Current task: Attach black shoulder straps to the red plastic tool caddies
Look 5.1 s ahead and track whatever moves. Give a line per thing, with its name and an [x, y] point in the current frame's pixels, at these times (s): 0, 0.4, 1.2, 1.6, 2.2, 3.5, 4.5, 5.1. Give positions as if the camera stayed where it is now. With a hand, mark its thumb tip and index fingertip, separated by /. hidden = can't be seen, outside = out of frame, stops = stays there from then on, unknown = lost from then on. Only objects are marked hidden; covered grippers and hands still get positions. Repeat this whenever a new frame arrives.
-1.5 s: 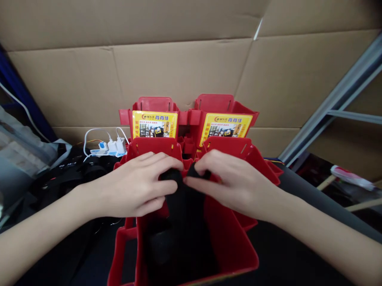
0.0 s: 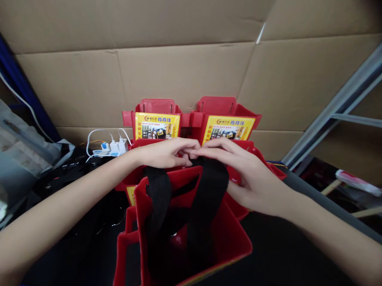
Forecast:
red plastic tool caddy: [186, 230] [184, 230] [184, 235] [181, 245] [185, 232] [298, 153] [280, 155] [287, 155]
black shoulder strap: [191, 207] [192, 207] [176, 219] [182, 213] [182, 214] [303, 136] [281, 142] [290, 143]
left hand: [189, 162]/[196, 161] [185, 160]/[192, 158] [151, 169]/[151, 160] [163, 209]/[179, 179] [145, 279]/[166, 269] unknown
right hand: [214, 173]/[192, 159] [219, 163]/[218, 166] [210, 196]/[191, 197] [199, 210]/[175, 194] [231, 276]/[201, 255] [336, 154]/[321, 158] [300, 157]/[296, 159] [313, 161]/[313, 152]

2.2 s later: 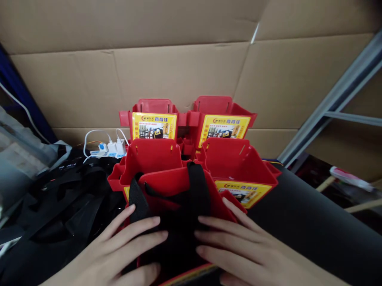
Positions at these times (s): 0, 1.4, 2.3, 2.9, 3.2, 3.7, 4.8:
red plastic tool caddy: [182, 230] [300, 149] [278, 152] [282, 152] stops
black shoulder strap: [179, 213] [302, 133] [278, 140] [286, 139] stops
right hand: [227, 273]/[198, 253] [328, 151]/[314, 155] [295, 155]/[292, 157] [306, 158]/[307, 149] [198, 263]/[179, 221] [195, 248]/[179, 217] [195, 250]/[178, 218]

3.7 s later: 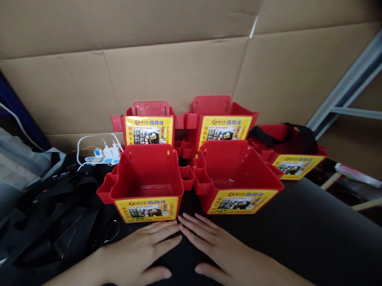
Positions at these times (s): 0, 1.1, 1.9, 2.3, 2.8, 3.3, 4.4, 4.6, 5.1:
red plastic tool caddy: [236, 178] [236, 178] hidden hidden [201, 235] stops
black shoulder strap: hidden hidden [80, 194] [67, 184] [175, 151] [194, 132] [203, 120] [203, 127] [213, 115]
left hand: [164, 282]/[184, 237] [164, 282]/[184, 240] [82, 191]/[89, 179] [70, 150]/[83, 147] [166, 133]/[167, 129] [189, 143]/[187, 145] [145, 138]/[141, 150] [135, 136]/[132, 147] [174, 127]/[161, 140]

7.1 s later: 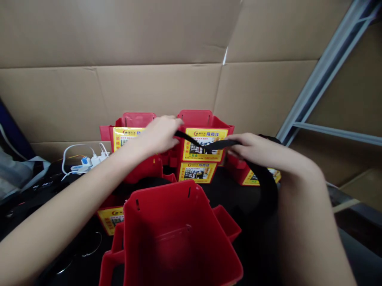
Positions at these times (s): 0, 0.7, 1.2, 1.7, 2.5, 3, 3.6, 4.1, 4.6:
red plastic tool caddy: [177, 238] [177, 238] [177, 238] [177, 238] [165, 243] stops
black shoulder strap: [209, 145] [209, 146] [195, 147] [187, 170] [202, 182] [204, 188] [204, 184] stops
left hand: [179, 138]/[182, 129] [205, 155]/[204, 151] [202, 150]/[202, 159] [182, 142]/[187, 155] [163, 197]/[161, 200] [163, 197]/[163, 197] [163, 198]/[165, 192] [162, 197]/[165, 193] [164, 199]/[163, 200]
right hand: [230, 149]/[215, 148] [205, 123]/[215, 134] [209, 127]/[219, 101] [192, 155]/[176, 161] [192, 184]/[187, 188] [190, 186]/[186, 191] [192, 191]/[186, 195] stops

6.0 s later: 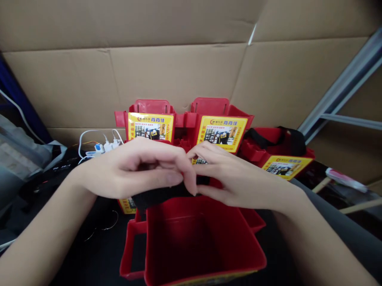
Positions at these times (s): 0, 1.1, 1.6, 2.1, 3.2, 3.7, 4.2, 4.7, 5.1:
red plastic tool caddy: [198, 234] [207, 226] [207, 227] [205, 232] [201, 238] [201, 238] [186, 229] stops
black shoulder strap: [167, 194] [218, 219] [201, 227] [211, 230] [215, 206] [184, 205] [175, 199] [173, 224] [173, 226]
right hand: [196, 188]/[191, 187] [211, 182]/[204, 188] [217, 201]/[209, 199] [211, 180]/[207, 186] [209, 214]/[186, 165] [246, 231]/[208, 162] [169, 182]/[183, 200] [160, 189]/[170, 205] [157, 189]/[168, 205]

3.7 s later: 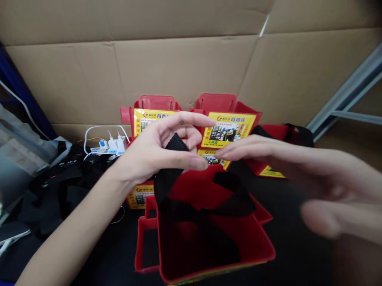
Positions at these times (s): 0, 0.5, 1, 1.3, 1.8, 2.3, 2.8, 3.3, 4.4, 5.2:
red plastic tool caddy: [209, 226] [194, 225] [193, 227] [195, 227] [195, 227] [192, 229] [200, 227] stops
black shoulder strap: [197, 203] [184, 197] [182, 221] [182, 222] [184, 223] [181, 224] [191, 211] [194, 211] [184, 205] [184, 201]
left hand: [207, 160]/[212, 129] [177, 145]/[178, 152] [153, 170]/[158, 184] [151, 172]/[154, 183] [150, 173]/[149, 185] [155, 174]/[154, 180] [153, 166]/[159, 174] [143, 148]/[143, 151] [150, 142]/[152, 141] [160, 163]/[162, 166]
right hand: [263, 230]/[222, 160] [178, 179]/[192, 198] [168, 186]/[177, 202] [165, 186]/[175, 201] [175, 183]/[185, 200] [168, 173]/[177, 179] [173, 172]/[181, 179] [162, 157]/[173, 169] [157, 165]/[174, 168] [162, 134]/[167, 145]

